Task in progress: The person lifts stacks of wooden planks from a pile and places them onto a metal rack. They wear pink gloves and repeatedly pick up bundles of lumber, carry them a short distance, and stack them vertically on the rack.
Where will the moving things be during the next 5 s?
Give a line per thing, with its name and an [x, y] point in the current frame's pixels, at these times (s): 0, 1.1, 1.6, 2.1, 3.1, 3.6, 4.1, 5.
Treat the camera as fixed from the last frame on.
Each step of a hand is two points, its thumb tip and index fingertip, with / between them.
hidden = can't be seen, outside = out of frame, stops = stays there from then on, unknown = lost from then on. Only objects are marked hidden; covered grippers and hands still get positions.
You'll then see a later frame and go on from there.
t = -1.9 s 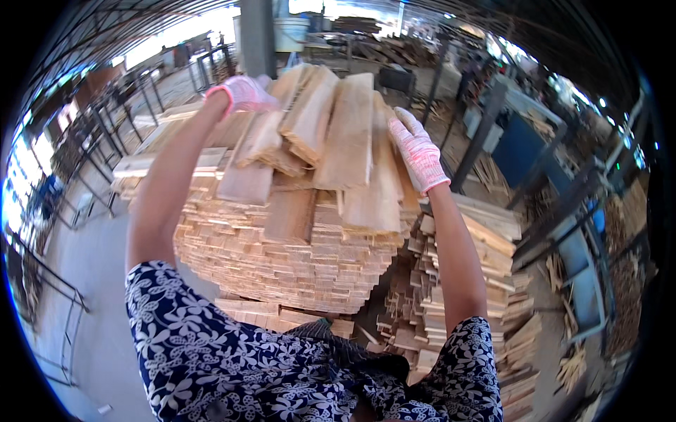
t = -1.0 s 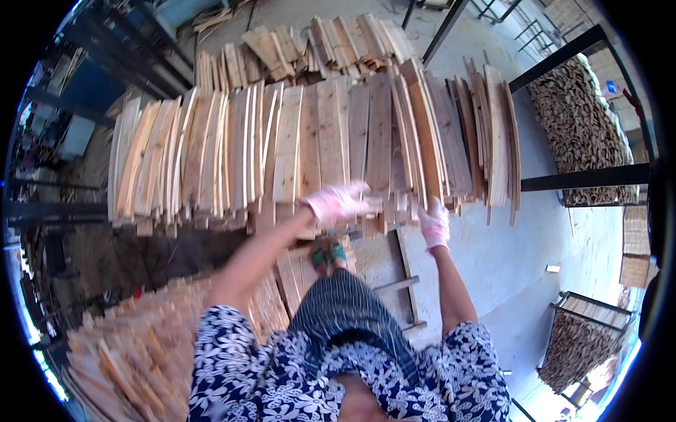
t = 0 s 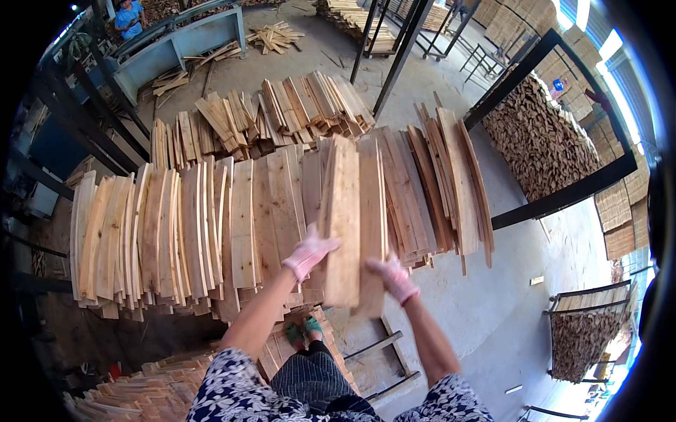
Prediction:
left hand: [339, 242]/[322, 229] [95, 419]/[73, 366] unknown
right hand: [366, 266]/[376, 261] [134, 401]/[103, 334] unknown

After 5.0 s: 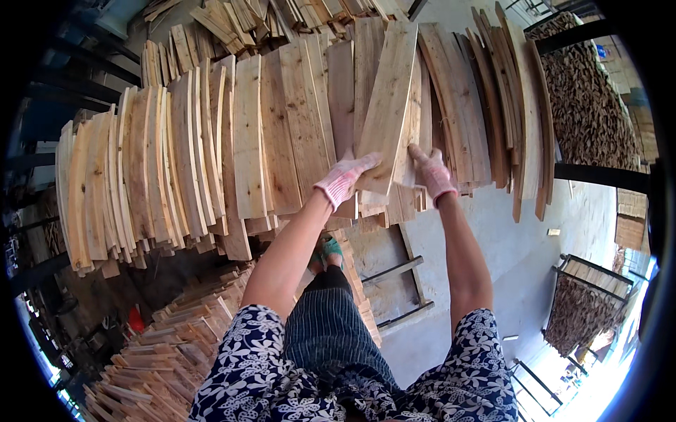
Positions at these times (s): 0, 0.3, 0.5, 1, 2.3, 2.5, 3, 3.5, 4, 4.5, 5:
bundle of knotty wooden planks: [391, 111] [365, 166] [360, 172] [356, 171] hidden hidden hidden hidden hidden hidden hidden
left hand: [377, 158]/[367, 153] [330, 240]/[324, 223] [333, 250]/[329, 231] [338, 241]/[331, 226] unknown
right hand: [411, 149]/[427, 154] [377, 230]/[398, 223] [370, 235]/[388, 227] [387, 206]/[374, 201] unknown

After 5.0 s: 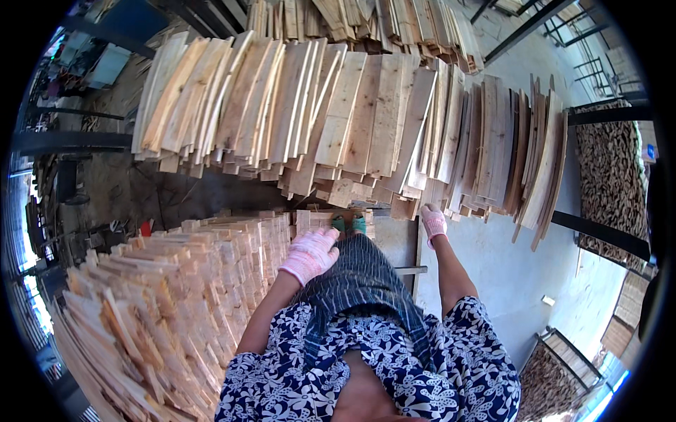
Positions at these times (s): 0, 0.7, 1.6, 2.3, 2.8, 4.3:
bundle of wide wooden planks: [386, 116] [385, 115] [372, 118] [368, 149] [356, 148] hidden
left hand: [336, 249]/[331, 232] [364, 163]/[358, 172] [350, 179]/[355, 186] [341, 206]/[345, 215] [373, 237]/[374, 218] unknown
right hand: [425, 206]/[425, 203] [399, 166]/[409, 171] [382, 165]/[406, 161] [388, 216]/[406, 201] [396, 199]/[390, 197] unknown

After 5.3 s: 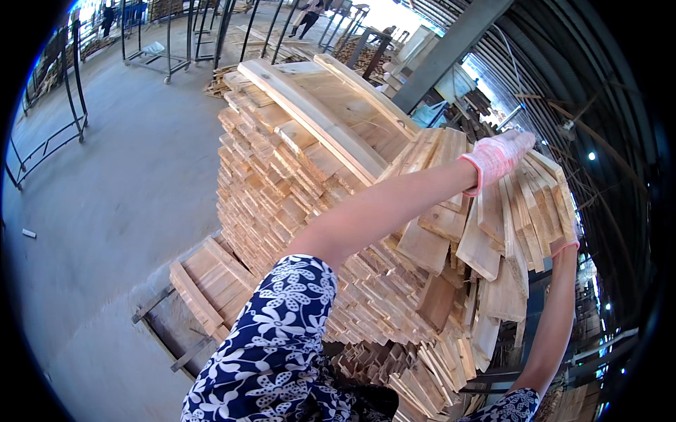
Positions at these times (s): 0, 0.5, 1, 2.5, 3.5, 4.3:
bundle of wide wooden planks: [533, 200] [528, 210] [515, 211] [500, 207] [503, 202] [461, 193]
left hand: [536, 143]/[520, 143] [524, 174]/[524, 173] [510, 183]/[505, 171] [492, 180]/[497, 162] [503, 163]/[490, 143] [312, 353]/[310, 342]
right hand: [557, 193]/[550, 183] [551, 187]/[545, 176] [562, 185]/[552, 179] [545, 215]/[538, 207] [551, 229]/[535, 223] [387, 403]/[378, 403]

